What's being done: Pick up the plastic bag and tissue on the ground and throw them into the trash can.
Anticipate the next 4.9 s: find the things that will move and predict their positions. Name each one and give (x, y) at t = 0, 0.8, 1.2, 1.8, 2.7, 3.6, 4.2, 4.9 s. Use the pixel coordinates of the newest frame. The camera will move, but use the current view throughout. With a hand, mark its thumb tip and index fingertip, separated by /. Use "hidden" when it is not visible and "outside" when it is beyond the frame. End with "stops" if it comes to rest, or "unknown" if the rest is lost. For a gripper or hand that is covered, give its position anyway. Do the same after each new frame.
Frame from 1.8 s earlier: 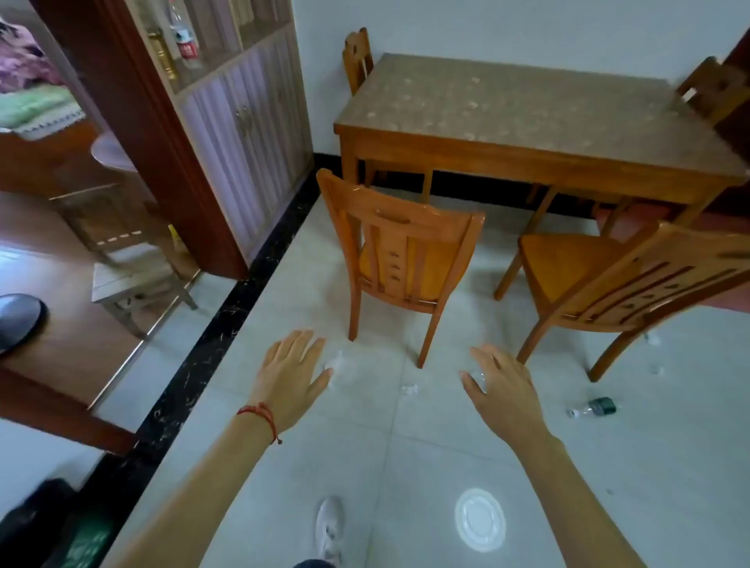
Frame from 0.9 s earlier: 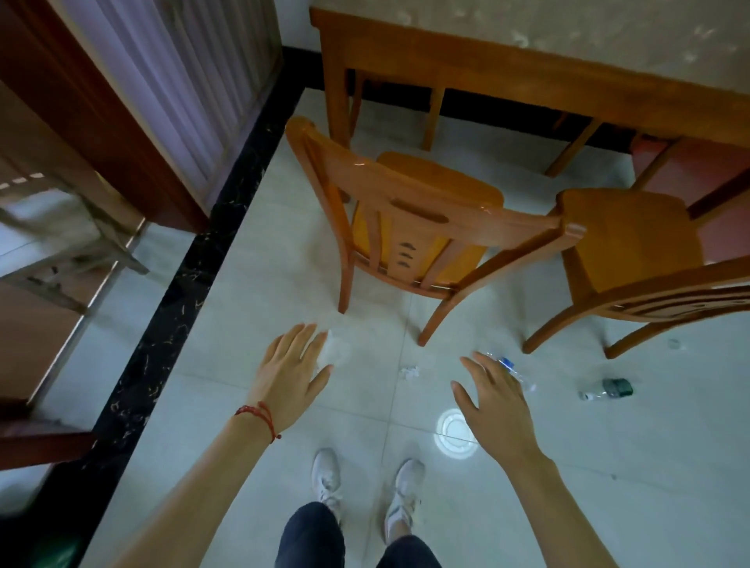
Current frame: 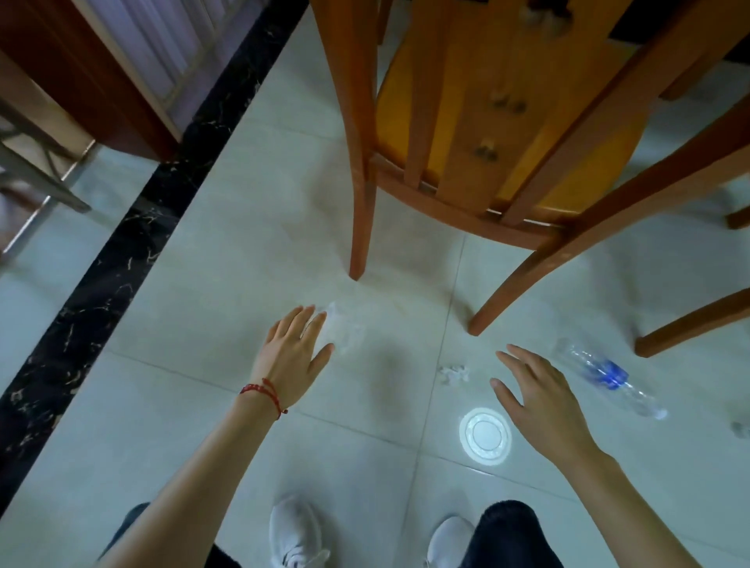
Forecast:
clear plastic bag: (342, 330) (342, 330) (335, 334) (358, 341) (395, 363) (370, 370) (232, 372) hidden
crumpled white tissue: (454, 374) (454, 374) hidden hidden (447, 376) (445, 373) (455, 325) hidden
left hand: (334, 341)/(318, 323) (323, 329)/(302, 313) (330, 327)/(314, 315) (350, 336)/(345, 337) (382, 355)/(374, 357) (356, 371)/(346, 373) (232, 389)/(208, 398) unknown
right hand: (494, 391)/(501, 363) (434, 381)/(435, 363) (428, 388)/(427, 370) (437, 382)/(439, 367) (451, 381)/(449, 371) (441, 376)/(440, 374) (447, 338)/(443, 329) unknown

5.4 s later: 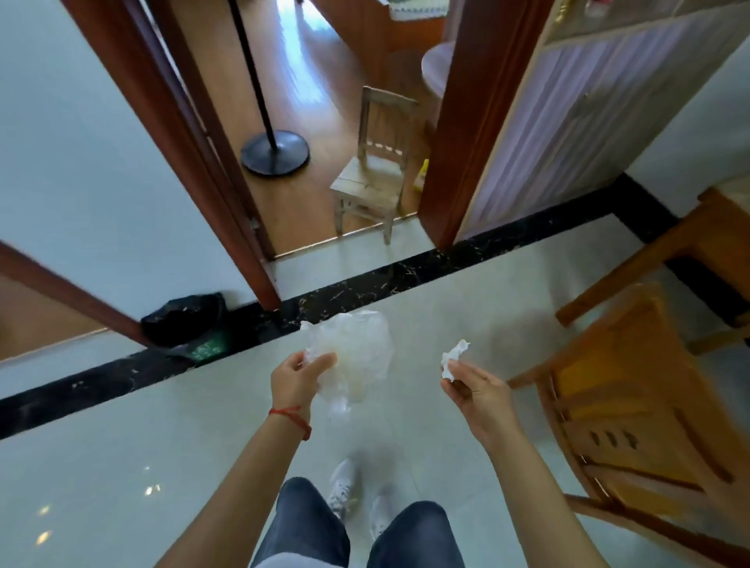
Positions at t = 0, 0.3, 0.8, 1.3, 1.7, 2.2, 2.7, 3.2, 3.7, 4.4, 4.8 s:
clear plastic bag: (350, 354) (241, 394) (63, 382) (67, 321) (103, 311) (143, 321) (153, 316) (140, 312) (140, 312) hidden hidden
crumpled white tissue: (452, 358) (350, 351) (204, 332) (182, 299) (185, 296) (203, 313) (204, 307) (192, 317) (180, 316) (180, 316) hidden
left hand: (335, 357)/(329, 358) (227, 398)/(212, 410) (41, 395)/(36, 407) (55, 334)/(51, 338) (94, 321)/(92, 325) (136, 330)/(133, 334) (141, 320)/(141, 328) (131, 329)/(131, 330) (127, 329)/(127, 330) (97, 300)/(96, 301) (72, 272)/(72, 271)
right hand: (447, 364)/(444, 359) (338, 360)/(336, 357) (165, 334)/(169, 336) (149, 290)/(151, 293) (159, 285)/(160, 287) (181, 305)/(182, 306) (183, 302)/(181, 301) (174, 312)/(171, 314) (169, 307)/(181, 304) (147, 283)/(161, 274) (119, 255)/(138, 248)

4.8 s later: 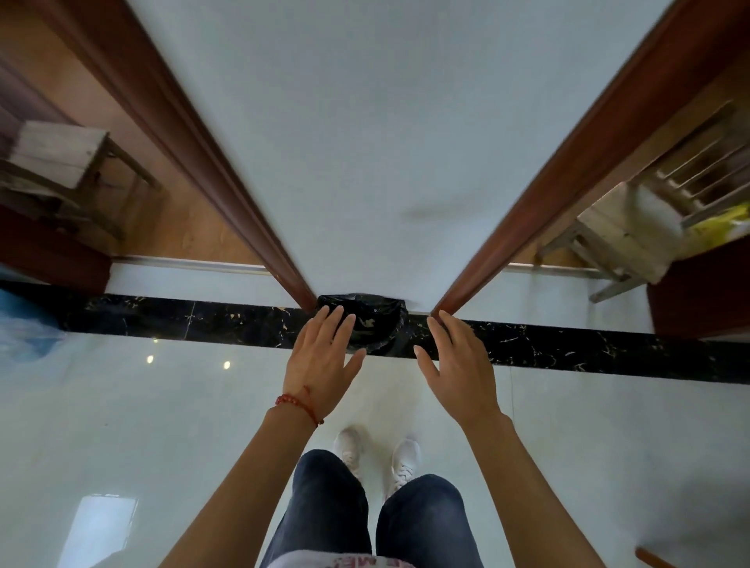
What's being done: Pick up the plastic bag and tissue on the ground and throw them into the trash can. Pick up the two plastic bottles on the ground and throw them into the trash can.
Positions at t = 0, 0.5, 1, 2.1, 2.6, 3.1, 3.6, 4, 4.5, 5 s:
left hand: (361, 347)/(347, 325) (415, 365)/(395, 331) (494, 351)/(476, 322) outside outside outside outside unknown
right hand: (420, 344)/(431, 325) (501, 380)/(516, 358) (591, 442)/(615, 433) outside outside outside unknown

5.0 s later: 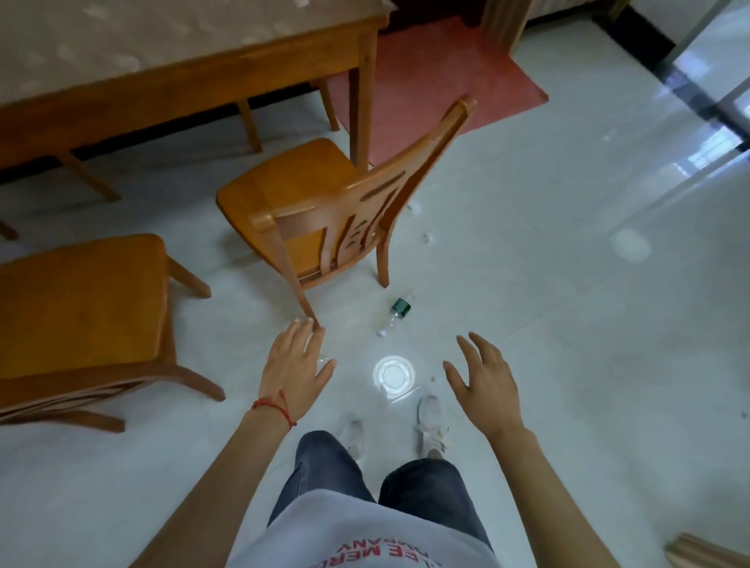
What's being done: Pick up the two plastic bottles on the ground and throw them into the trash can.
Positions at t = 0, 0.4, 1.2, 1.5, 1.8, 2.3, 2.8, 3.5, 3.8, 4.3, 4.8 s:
blue-label plastic bottle: (305, 361) (305, 361) (305, 361) (305, 361) (305, 361) (305, 361) (308, 361) (354, 359) (357, 359) (352, 358) (354, 366)
green-label plastic bottle: (400, 309) (400, 309) (400, 309) (400, 309) (400, 309) (400, 309) (400, 309) (400, 309) (401, 307) (387, 333) (391, 342)
left hand: (332, 360)/(312, 347) (347, 345)/(323, 325) (358, 352)/(339, 338) (351, 353)/(334, 347) (339, 354)/(326, 351) (323, 358)/(311, 348) (322, 364)/(313, 346) (355, 343)/(351, 355) (354, 346)/(350, 354) stops
right hand: (447, 364)/(460, 340) (457, 329)/(458, 309) (429, 323)/(429, 306) (412, 325)/(412, 312) (392, 329)/(392, 317) (382, 336)/(381, 324) (384, 339)/(382, 328) (391, 331)/(383, 320) (402, 327)/(388, 315) (374, 326)/(376, 316) (380, 326)/(380, 325)

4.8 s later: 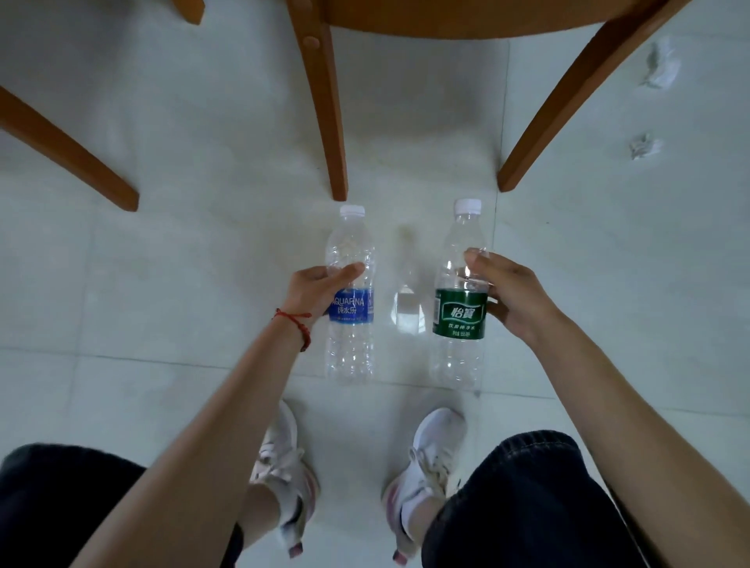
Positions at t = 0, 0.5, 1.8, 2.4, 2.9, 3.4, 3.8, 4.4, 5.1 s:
blue-label plastic bottle: (350, 302) (179, 491) hidden hidden hidden hidden hidden hidden hidden
green-label plastic bottle: (461, 307) (527, 392) hidden hidden hidden hidden hidden hidden outside
left hand: (364, 266)/(354, 281) (299, 297)/(284, 334) unknown
right hand: (463, 255)/(462, 253) (541, 262)/(523, 257) unknown

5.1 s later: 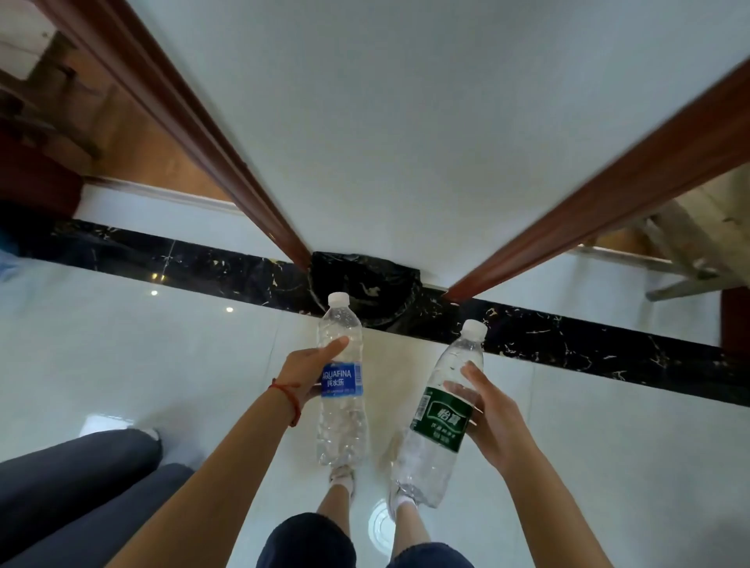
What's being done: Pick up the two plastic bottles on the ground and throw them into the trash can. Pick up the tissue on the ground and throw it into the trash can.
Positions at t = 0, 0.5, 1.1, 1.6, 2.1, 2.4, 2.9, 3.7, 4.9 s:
blue-label plastic bottle: (341, 379) (342, 325) (358, 281) (339, 270) (339, 270) hidden hidden hidden hidden
green-label plastic bottle: (442, 417) (443, 423) (449, 408) (408, 372) (378, 308) (368, 301) (368, 301) (368, 301) hidden
left hand: (344, 338)/(340, 352) (333, 305)/(331, 325) (339, 284)/(338, 304) (326, 341)/(316, 321) (307, 346)/(298, 329) (312, 339)/(302, 320) (318, 340)/(309, 311) (467, 481)/(445, 419) outside
right hand: (461, 365)/(454, 373) (462, 368)/(453, 375) (469, 355)/(459, 362) (428, 333)/(421, 342) (399, 294)/(388, 304) (387, 320)/(387, 332) (379, 342)/(399, 318) (549, 539)/(578, 507) outside

